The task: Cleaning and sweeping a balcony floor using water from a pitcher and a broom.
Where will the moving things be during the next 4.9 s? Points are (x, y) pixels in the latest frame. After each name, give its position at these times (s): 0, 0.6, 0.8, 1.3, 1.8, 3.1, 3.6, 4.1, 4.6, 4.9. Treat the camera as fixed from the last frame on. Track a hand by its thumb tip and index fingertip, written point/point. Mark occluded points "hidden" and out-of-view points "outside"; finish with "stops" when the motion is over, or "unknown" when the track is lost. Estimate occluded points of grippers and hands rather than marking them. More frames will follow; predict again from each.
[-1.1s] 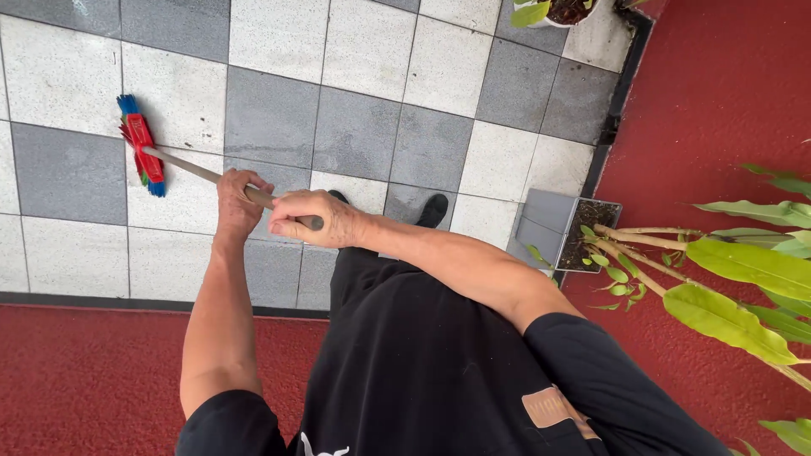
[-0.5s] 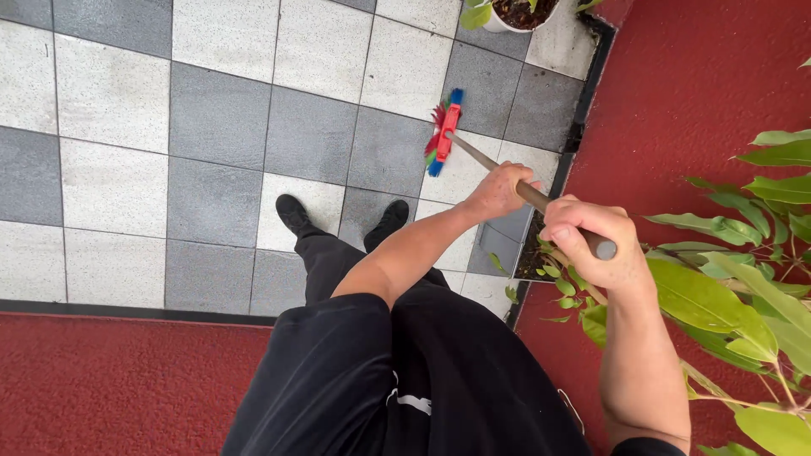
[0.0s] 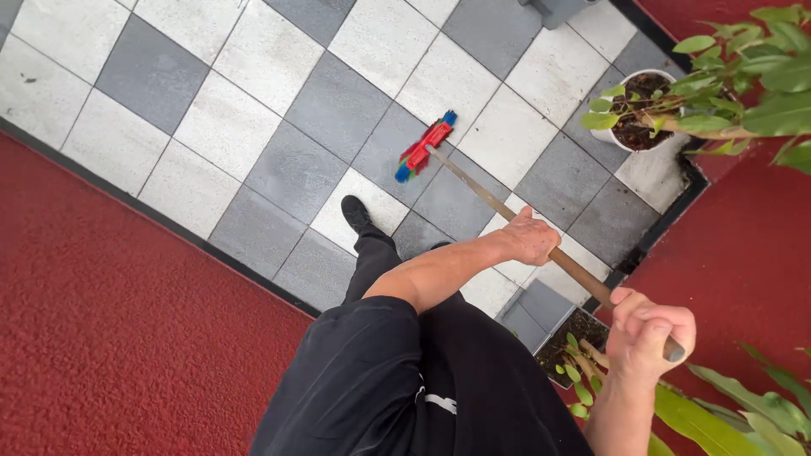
red broom with multicolored bristles and wooden handle: (497, 205) (147, 168) (148, 231) (192, 99) outside outside outside outside outside (106, 230)
left hand: (540, 255)/(540, 253) (240, 155)/(229, 159) (233, 188)/(227, 202) (287, 58)/(288, 78) outside outside outside (16, 98)/(31, 99) outside (74, 190)/(76, 203)
right hand: (654, 328)/(639, 321) (209, 190)/(209, 192) (173, 208)/(177, 210) outside outside outside outside outside outside outside

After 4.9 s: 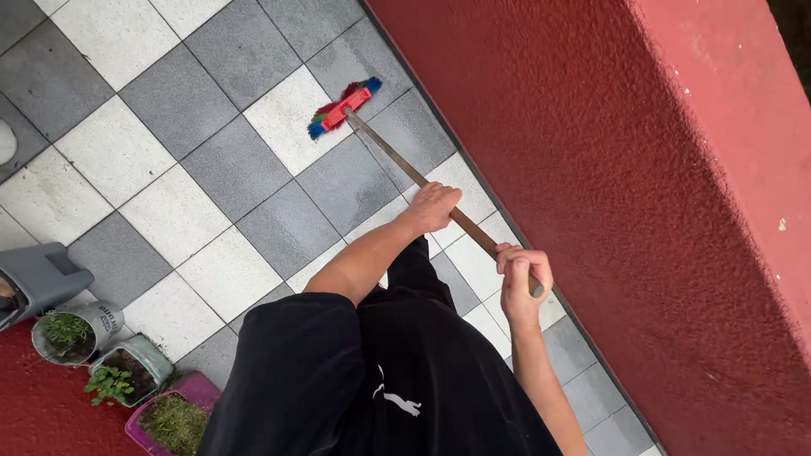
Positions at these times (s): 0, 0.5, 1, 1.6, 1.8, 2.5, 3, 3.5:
red broom with multicolored bristles and wooden handle: (408, 168) (387, 123) (218, 20) outside (70, 18) (186, 12) (404, 276) outside
left hand: (448, 216)/(452, 204) (464, 147)/(441, 156) (323, 53)/(313, 57) (128, 8)/outside (202, 44)/(193, 51) (284, 92)/(267, 93) (392, 309)/(382, 290) (411, 407)/(411, 413)
right hand: (519, 258)/(512, 261) (498, 156)/(491, 161) (302, 5)/(311, 29) outside (129, 22)/(124, 22) (223, 70)/(224, 71) (355, 374)/(357, 363) outside

